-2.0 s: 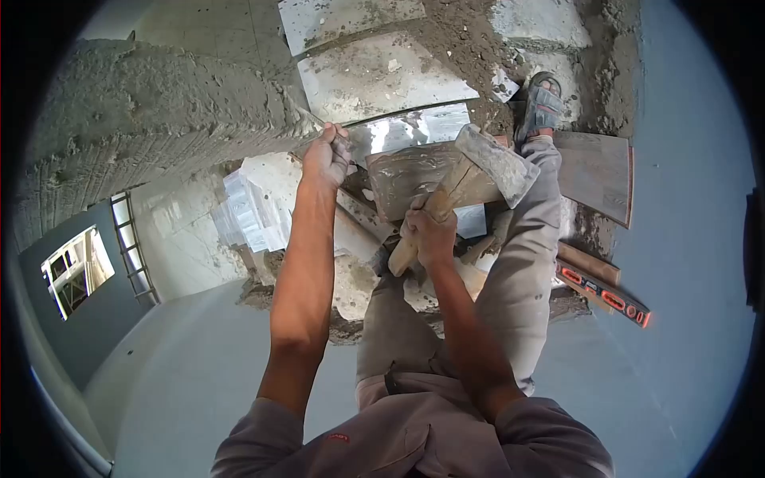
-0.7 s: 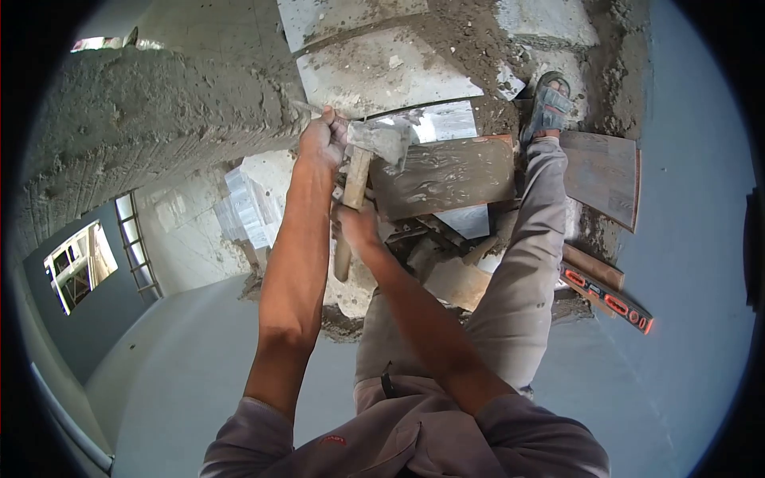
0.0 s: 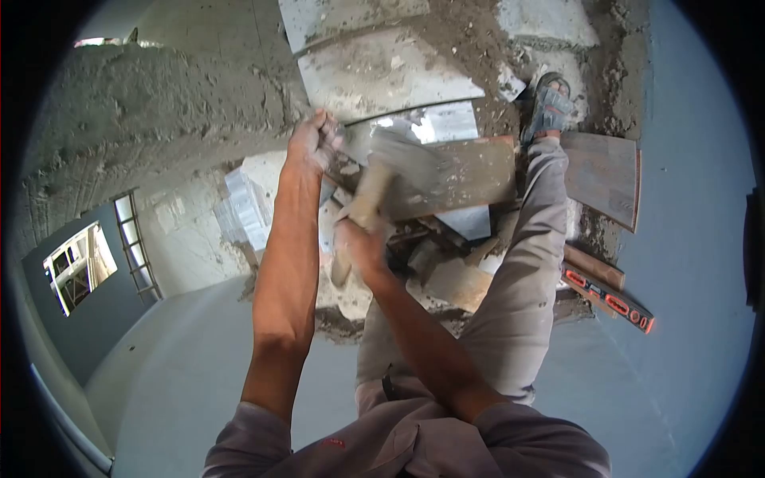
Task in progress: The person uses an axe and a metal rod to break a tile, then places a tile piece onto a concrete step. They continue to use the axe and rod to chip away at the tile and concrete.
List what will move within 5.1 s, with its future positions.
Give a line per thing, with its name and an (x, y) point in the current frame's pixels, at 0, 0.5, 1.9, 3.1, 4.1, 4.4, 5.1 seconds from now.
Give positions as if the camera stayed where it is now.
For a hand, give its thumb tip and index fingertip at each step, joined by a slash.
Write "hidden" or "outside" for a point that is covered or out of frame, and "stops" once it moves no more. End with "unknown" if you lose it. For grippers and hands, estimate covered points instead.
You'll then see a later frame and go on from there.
axe with wooden handle: (375, 185) (347, 178) (425, 173) (368, 124) (378, 119) (369, 139) (439, 170)
metal rod chisel: (313, 117) (310, 120) (316, 103) (301, 87) (299, 86) (311, 117) (325, 105)
left hand: (319, 108)/(323, 109) (317, 110)/(322, 112) (322, 103)/(328, 99) (299, 83)/(306, 76) (294, 84)/(299, 80) (307, 113)/(309, 107) (336, 107)/(341, 104)
right hand: (334, 221)/(333, 226) (339, 210)/(342, 209) (400, 206)/(403, 196) (369, 159)/(375, 152) (357, 156)/(363, 141) (367, 176)/(375, 159) (417, 204)/(418, 199)

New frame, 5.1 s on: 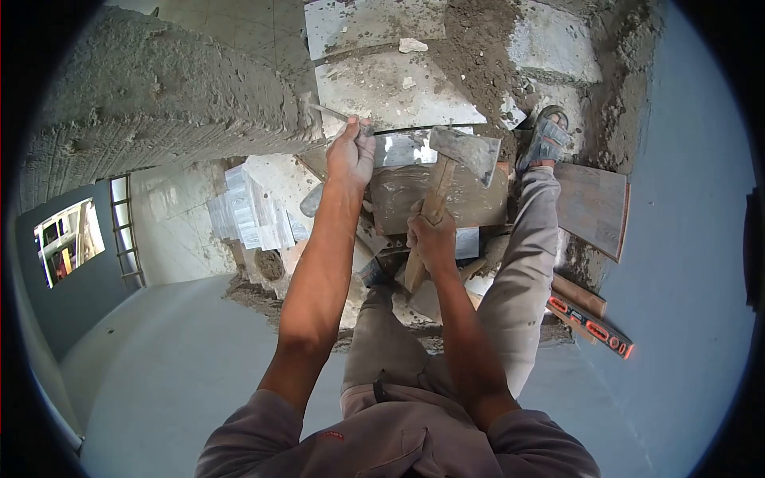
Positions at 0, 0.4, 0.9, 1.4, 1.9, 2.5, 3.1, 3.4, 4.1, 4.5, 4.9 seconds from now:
axe with wooden handle: (439, 189) (455, 186) (406, 147) (437, 156) (380, 164) (449, 193) (481, 180) (482, 179) (477, 169) (453, 170) (405, 172)
metal rod chisel: (339, 116) (344, 119) (346, 102) (345, 103) (337, 104) (351, 130) (352, 113) (350, 118) (352, 106) (351, 111) (349, 117)
left hand: (350, 119)/(354, 117) (361, 121)/(363, 118) (369, 95)/(370, 95) (361, 96)/(363, 98) (356, 96)/(357, 95) (367, 135)/(370, 135) (368, 115)/(371, 114) (366, 118)/(368, 117) (370, 101)/(372, 101) (368, 107)/(370, 107) (359, 117)/(363, 117)
right hand: (415, 219)/(416, 214) (427, 215)/(429, 207) (411, 168)/(409, 165) (408, 176)/(409, 173) (373, 188)/(376, 185) (415, 216)/(420, 208) (447, 193)/(451, 186) (452, 192)/(456, 183) (436, 167)/(434, 167) (403, 182)/(405, 180) (382, 200)/(385, 198)

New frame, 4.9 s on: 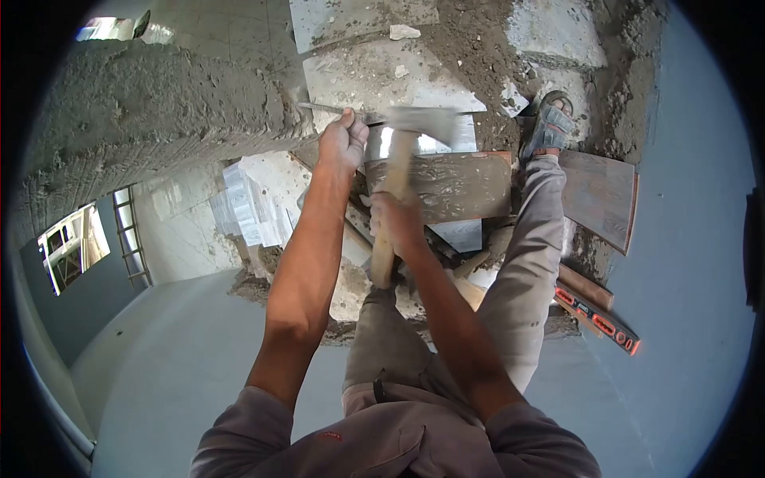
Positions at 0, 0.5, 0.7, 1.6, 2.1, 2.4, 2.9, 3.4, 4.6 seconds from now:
axe with wooden handle: (398, 167) (373, 179) (376, 193) (429, 191) (421, 160) (359, 148) (383, 204) (346, 166) (428, 161)
metal rod chisel: (337, 111) (328, 117) (326, 118) (323, 111) (305, 103) (300, 108) (291, 113) (298, 120) (323, 102)
left hand: (348, 110)/(352, 110) (341, 117)/(344, 117) (339, 122)/(344, 119) (336, 114)/(342, 110) (308, 103)/(314, 94) (300, 105)/(306, 97) (287, 114)/(294, 108) (299, 127)/(305, 119) (333, 100)/(336, 100)
right hand: (374, 199)/(377, 196) (355, 208)/(356, 205) (345, 211)/(347, 207) (399, 219)/(401, 212) (389, 189)/(392, 180) (361, 173)/(372, 158) (359, 190)/(360, 168) (362, 197)/(369, 180) (378, 178)/(380, 176)

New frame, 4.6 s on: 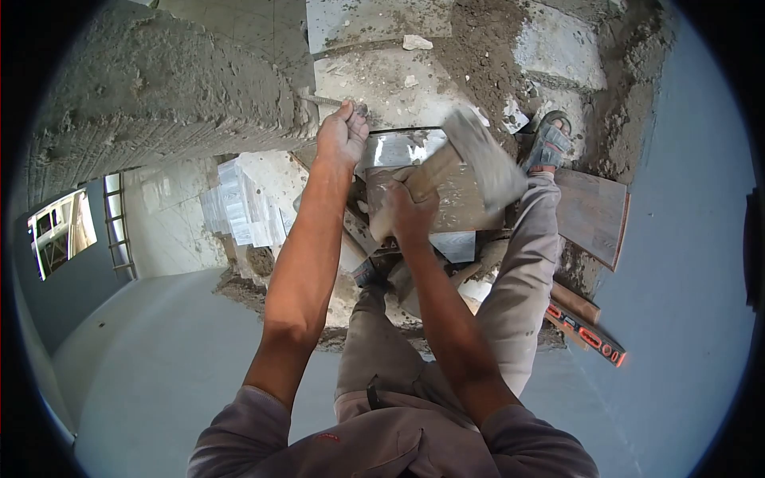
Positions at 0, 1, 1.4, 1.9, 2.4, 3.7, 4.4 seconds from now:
axe with wooden handle: (436, 171) (425, 215) (416, 223) (397, 219) (445, 226) (447, 227) (409, 197)
metal rod chisel: (336, 104) (330, 152) (329, 150) (316, 141) (335, 139) (327, 142) (342, 131)
left hand: (346, 103)/(349, 103) (348, 164)/(353, 164) (340, 151)/(347, 151) (326, 135)/(332, 137) (355, 134)/(359, 140) (341, 138)/(345, 143) (363, 127)/(366, 132)
right hand: (387, 184)/(387, 182) (401, 245)/(403, 241) (396, 253)/(399, 246) (373, 247)/(376, 244) (405, 245)/(408, 239) (397, 243)/(402, 236) (388, 230)/(387, 231)

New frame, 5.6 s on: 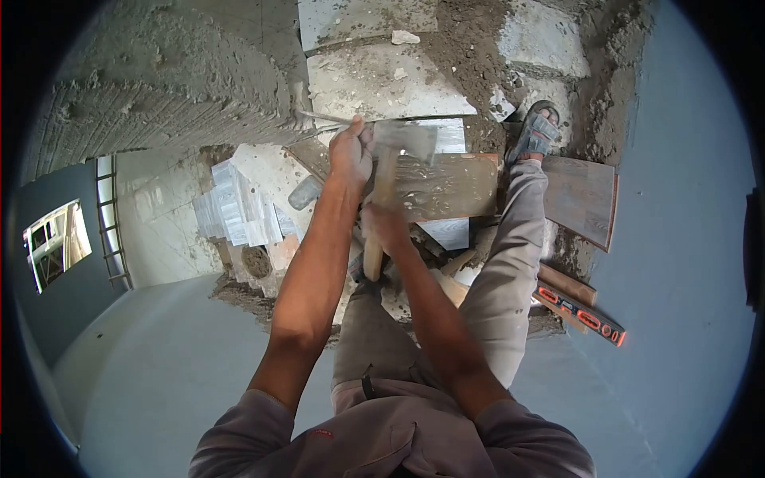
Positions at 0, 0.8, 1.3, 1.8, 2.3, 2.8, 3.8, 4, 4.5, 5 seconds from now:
axe with wooden handle: (385, 182) (419, 203) (470, 201) (381, 189) (425, 228) (396, 208) (458, 211) (378, 189) (401, 199) (422, 191)
metal rod chisel: (335, 119) (319, 133) (341, 119) (337, 122) (333, 127) (333, 129) (339, 117) stops
left hand: (357, 119)/(361, 122) (332, 136)/(342, 142) (361, 120)/(368, 121) (354, 124)/(361, 124) (344, 135)/(352, 135) (340, 130)/(349, 132) (356, 121)/(364, 120) (353, 121)/(360, 120) (336, 119)/(341, 118) (349, 124)/(357, 122)
right hand: (390, 205)/(391, 204) (386, 230)/(388, 227) (409, 204)/(409, 203) (365, 223)/(367, 219) (360, 227)/(358, 227) (357, 232)/(356, 227) (393, 210)/(398, 204) (359, 220)/(360, 217) (360, 212)/(357, 208) (398, 216)/(395, 215)

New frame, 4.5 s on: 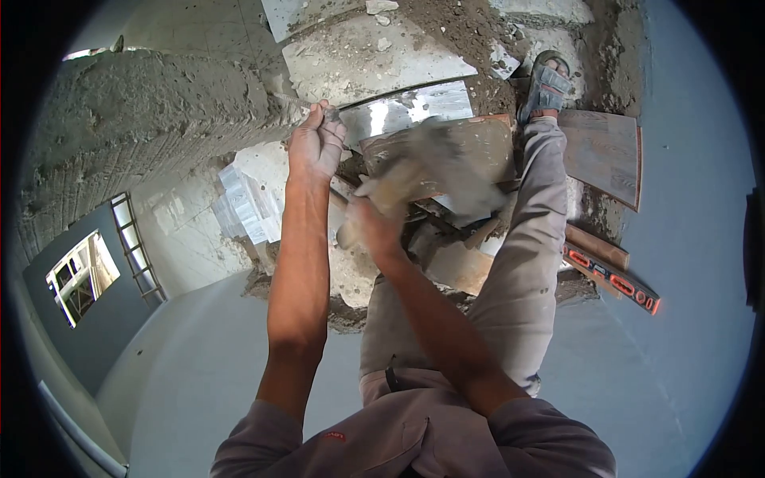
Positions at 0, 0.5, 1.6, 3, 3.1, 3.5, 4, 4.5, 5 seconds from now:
axe with wooden handle: (400, 182) (421, 170) (409, 166) (352, 181) (384, 180) (410, 187) (402, 209) (333, 193) (361, 197)
metal rod chisel: (311, 109) (312, 108) (315, 102) (291, 109) (303, 120) (316, 138) (288, 144) (266, 150) (281, 151)
left hand: (315, 108)/(321, 105) (330, 110)/(339, 106) (320, 99)/(325, 94) (296, 117)/(305, 110) (318, 126)/(325, 123) (339, 143)/(346, 146) (299, 145)/(308, 143) (275, 150)/(283, 151) (281, 156)/(288, 151)
right hand: (356, 203)/(354, 199) (398, 203)/(394, 201) (363, 193)/(365, 190) (355, 207)/(357, 186) (372, 209)/(373, 196) (396, 220)/(397, 218) (382, 242)/(386, 236) (359, 222)/(358, 214) (371, 216)/(369, 201)

